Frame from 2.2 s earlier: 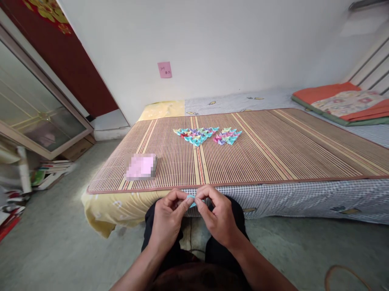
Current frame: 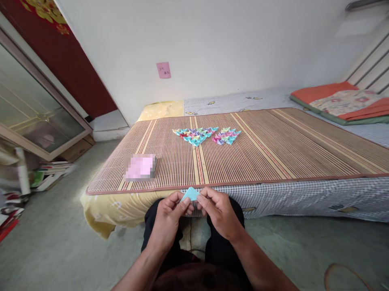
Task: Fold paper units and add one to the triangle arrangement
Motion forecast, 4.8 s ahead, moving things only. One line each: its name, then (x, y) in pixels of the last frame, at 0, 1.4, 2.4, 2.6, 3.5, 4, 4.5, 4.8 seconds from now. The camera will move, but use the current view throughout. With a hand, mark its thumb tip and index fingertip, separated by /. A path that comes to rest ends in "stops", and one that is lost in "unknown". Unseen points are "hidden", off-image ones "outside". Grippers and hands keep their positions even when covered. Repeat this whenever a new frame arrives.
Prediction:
light blue folded paper unit: (191, 195) (194, 203) (195, 201) (194, 200) (194, 197) (193, 198) (195, 200) (196, 202)
left hand: (192, 197)/(190, 208) (193, 197)/(195, 202) (194, 196)/(197, 194) (194, 196)/(194, 195) (197, 198)/(198, 192) (196, 200)/(194, 192) (199, 201)/(196, 190) (201, 204)/(196, 189)
right hand: (198, 195)/(201, 209) (194, 205)/(194, 198) (199, 201)/(193, 196) (199, 200)/(193, 195) (202, 200)/(194, 197) (203, 194)/(198, 197) (200, 196)/(200, 203) (201, 197)/(200, 204)

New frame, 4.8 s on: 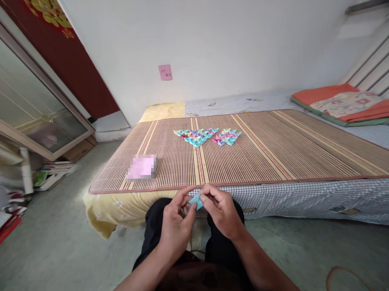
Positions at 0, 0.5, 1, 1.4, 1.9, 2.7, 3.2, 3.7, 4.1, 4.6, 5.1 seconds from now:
light blue folded paper unit: (196, 200) (195, 200) (196, 200) (196, 201) (198, 201) (200, 208) (201, 208) (194, 203) (196, 203) (196, 203) (193, 204)
left hand: (201, 202)/(197, 189) (204, 201)/(199, 207) (194, 196)/(200, 201) (195, 197)/(200, 205) (199, 200)/(198, 209) (197, 212)/(201, 207) (198, 212)/(202, 211) (191, 202)/(193, 207) (194, 201)/(191, 207) (195, 199)/(191, 198) (192, 196)/(190, 204)

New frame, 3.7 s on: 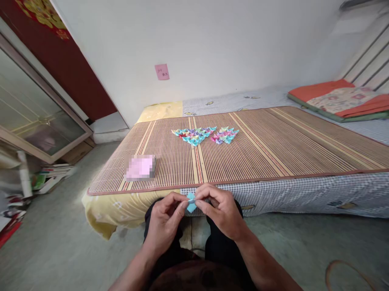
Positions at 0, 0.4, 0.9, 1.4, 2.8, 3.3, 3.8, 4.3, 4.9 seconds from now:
left hand: (188, 201)/(190, 206) (191, 199)/(188, 205) (192, 198)/(188, 197) (189, 195)/(187, 203) (191, 202)/(193, 210) (191, 204)/(196, 210) (194, 202)/(195, 206) (195, 200)/(192, 206) (193, 196)/(190, 204)
right hand: (197, 201)/(197, 205) (197, 198)/(200, 205) (198, 197)/(201, 202) (195, 198)/(196, 205) (195, 194)/(190, 202) (197, 194)/(197, 200) (198, 193)/(199, 202) (198, 193)/(197, 202) (193, 198)/(196, 204)

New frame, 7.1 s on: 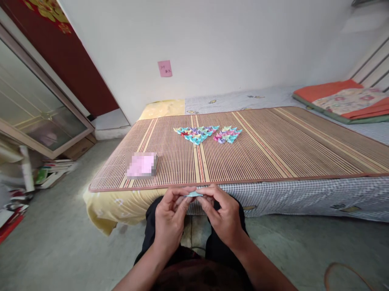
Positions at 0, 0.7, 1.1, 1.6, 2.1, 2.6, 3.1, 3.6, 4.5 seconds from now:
right hand: (200, 196)/(196, 195) (200, 195)/(200, 201) (202, 193)/(203, 199) (202, 192)/(202, 198) (201, 193)/(201, 199) (196, 193)/(197, 201) (198, 192)/(198, 200) (196, 192)/(196, 202) (195, 199)/(192, 205)

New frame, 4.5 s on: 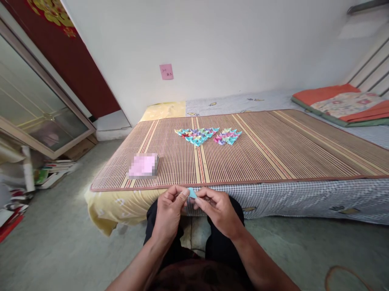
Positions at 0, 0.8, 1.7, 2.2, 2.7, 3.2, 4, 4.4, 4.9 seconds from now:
light blue folded paper unit: (192, 193) (192, 197) (189, 203) (195, 216) (198, 211) (177, 149) (182, 144) (182, 147) (182, 154)
left hand: (190, 188)/(188, 198) (193, 196)/(192, 206) (190, 202)/(189, 214) (191, 211)/(189, 227) (195, 208)/(192, 221) (175, 142)/(175, 159) (179, 143)/(181, 144) (178, 145)/(178, 147) (181, 151)/(179, 154)
right hand: (196, 197)/(193, 204) (196, 201)/(198, 215) (190, 210)/(195, 227) (194, 227)/(193, 244) (195, 220)/(196, 237) (178, 155)/(180, 166) (184, 146)/(187, 153) (187, 149)/(187, 155) (186, 153)/(185, 159)

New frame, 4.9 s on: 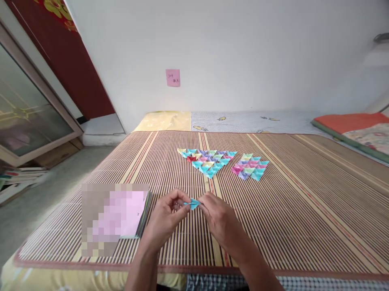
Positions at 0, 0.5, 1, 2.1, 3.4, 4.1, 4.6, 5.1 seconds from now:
light blue folded paper unit: (193, 204) (199, 207) (203, 201) (203, 201) (199, 203) (199, 205) (195, 209) (191, 207)
left hand: (193, 203)/(190, 205) (198, 205)/(196, 210) (195, 199)/(192, 203) (201, 198)/(201, 200) (201, 189)/(210, 200) unknown
right hand: (201, 202)/(198, 211) (204, 206)/(199, 209) (216, 203)/(211, 208) (213, 202)/(208, 200) (206, 201)/(199, 199) (205, 202)/(199, 206) (205, 204)/(200, 202) (208, 203)/(201, 205)

